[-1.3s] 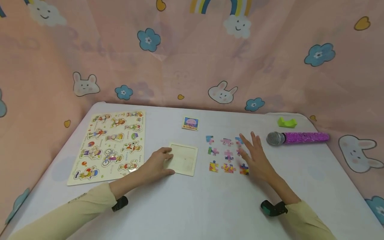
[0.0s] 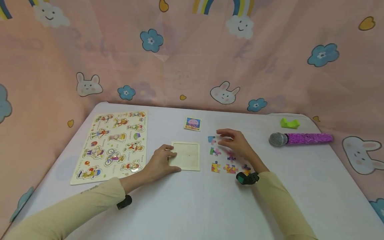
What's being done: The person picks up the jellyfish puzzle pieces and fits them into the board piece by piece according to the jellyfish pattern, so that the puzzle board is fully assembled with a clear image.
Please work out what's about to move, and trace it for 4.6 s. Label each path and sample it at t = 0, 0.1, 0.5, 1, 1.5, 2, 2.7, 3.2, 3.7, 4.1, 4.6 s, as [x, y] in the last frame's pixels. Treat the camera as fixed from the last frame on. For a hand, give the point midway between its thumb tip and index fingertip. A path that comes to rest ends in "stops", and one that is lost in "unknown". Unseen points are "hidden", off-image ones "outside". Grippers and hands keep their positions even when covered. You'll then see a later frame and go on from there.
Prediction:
blue corner puzzle piece with pink patch: [212, 140] [212, 140] [211, 139] [212, 140] [212, 139] [212, 141] [203, 144] [192, 148] [184, 147] [181, 146] [179, 147]
right hand: [223, 137] [221, 137] [218, 138] [218, 138] [219, 137] [220, 138] [211, 141] [201, 144] [192, 144] [190, 144] [187, 144]

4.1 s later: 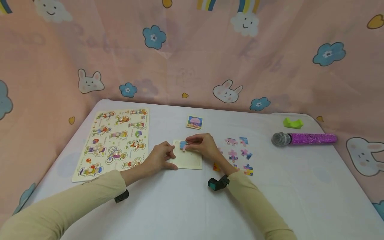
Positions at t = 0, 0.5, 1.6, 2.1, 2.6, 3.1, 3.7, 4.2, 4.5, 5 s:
right hand: [192, 143] [189, 143] [186, 143] [186, 144] [192, 141] [210, 139] [233, 138] [239, 140] stops

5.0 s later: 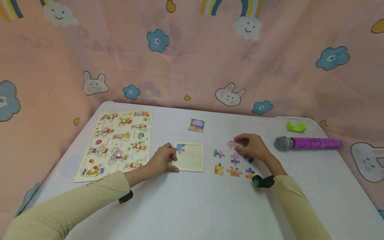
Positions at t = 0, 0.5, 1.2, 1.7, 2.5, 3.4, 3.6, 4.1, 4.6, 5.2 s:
pink jellyfish face puzzle piece: [232, 145] [234, 141] [228, 139] [217, 144] [202, 146] [190, 147] stops
right hand: [240, 144] [241, 140] [236, 138] [225, 142] [210, 144] [199, 145] stops

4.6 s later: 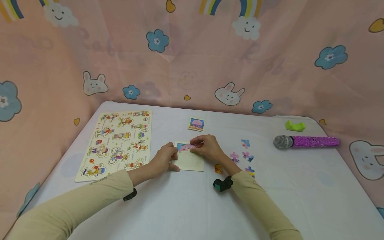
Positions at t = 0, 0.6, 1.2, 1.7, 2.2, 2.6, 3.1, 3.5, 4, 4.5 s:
light blue and pink corner puzzle piece: [245, 143] [245, 143] [245, 143] [245, 143] [246, 143] [246, 142] [243, 142] [238, 141] [230, 141] [223, 143]
right hand: [196, 146] [197, 144] [223, 139] [247, 139] [253, 142] [253, 142] [252, 141] [247, 140] [239, 140] [232, 142]

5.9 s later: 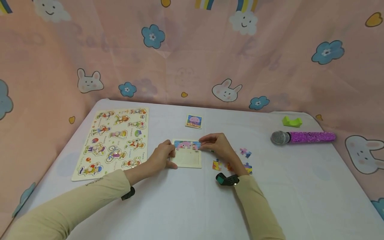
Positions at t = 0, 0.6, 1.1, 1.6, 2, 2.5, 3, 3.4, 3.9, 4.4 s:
green and pink edge puzzle piece: [216, 150] [216, 150] [216, 150] [216, 150] [216, 150] [217, 149] [217, 149] [215, 149] [206, 149] [197, 150]
right hand: [206, 143] [203, 144] [203, 143] [212, 141] [221, 145] [224, 149] [224, 149] [223, 148] [215, 147] [206, 148]

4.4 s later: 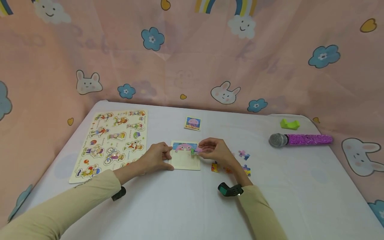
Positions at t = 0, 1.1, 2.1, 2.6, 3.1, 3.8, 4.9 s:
green and pink edge puzzle piece: [196, 151] [178, 152] stops
right hand: [205, 149] [187, 152] [185, 151] [183, 150] [189, 145] [212, 142] [239, 156]

